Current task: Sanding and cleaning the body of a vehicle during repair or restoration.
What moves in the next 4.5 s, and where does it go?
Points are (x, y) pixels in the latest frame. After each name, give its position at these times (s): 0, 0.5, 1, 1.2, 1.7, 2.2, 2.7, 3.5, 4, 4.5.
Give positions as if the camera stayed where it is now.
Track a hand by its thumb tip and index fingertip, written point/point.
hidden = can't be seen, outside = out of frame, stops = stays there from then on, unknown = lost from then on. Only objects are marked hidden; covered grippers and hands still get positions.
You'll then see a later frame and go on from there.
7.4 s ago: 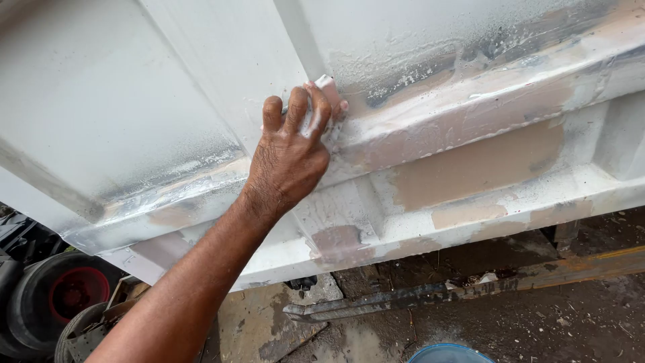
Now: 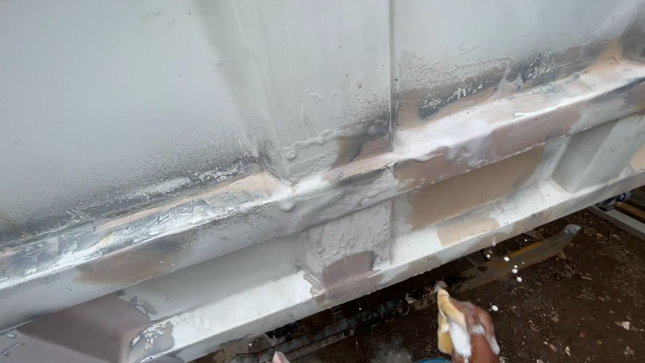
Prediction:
pink sanding block: hidden hidden (405, 277) (393, 179) (290, 186) (330, 160) (300, 173) (287, 174) (355, 151) (329, 149)

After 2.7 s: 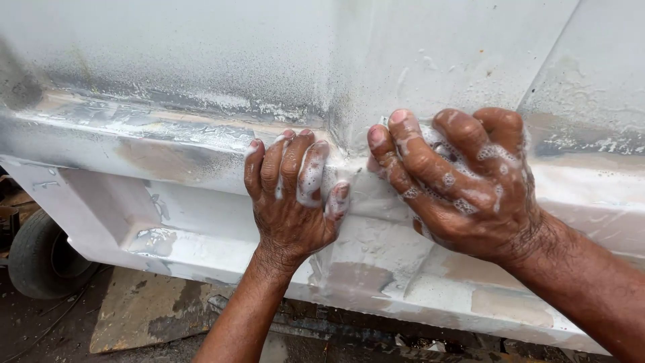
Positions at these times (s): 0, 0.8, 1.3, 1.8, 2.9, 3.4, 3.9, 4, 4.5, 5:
pink sanding block: (386, 147) (370, 140) (475, 156) (442, 135) outside outside (557, 268) outside outside (627, 287)
right hand: (414, 164)/(401, 136) (410, 155)/(384, 141) (452, 168)/(429, 154) (454, 159)/(429, 143) outside outside (535, 260)/(573, 259) (620, 271)/outside (598, 285)/(642, 295) (582, 267)/(608, 278)

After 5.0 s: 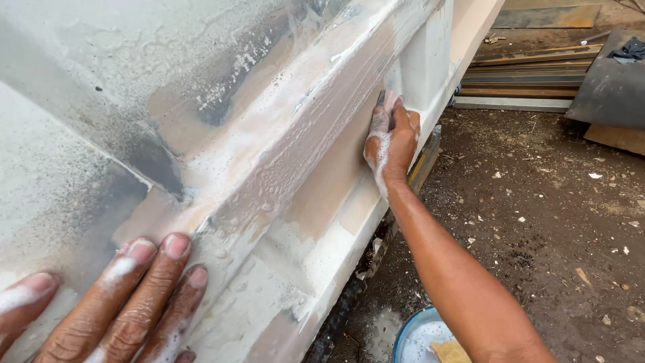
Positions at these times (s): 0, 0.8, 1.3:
pink sanding block: (386, 107) (286, 199) (312, 171)
left hand: (175, 362)/(189, 266) (147, 294)/(169, 269) (147, 291)/(164, 274)
right hand: (359, 126)/(375, 113) (295, 191)/(305, 157) (326, 155)/(341, 133)

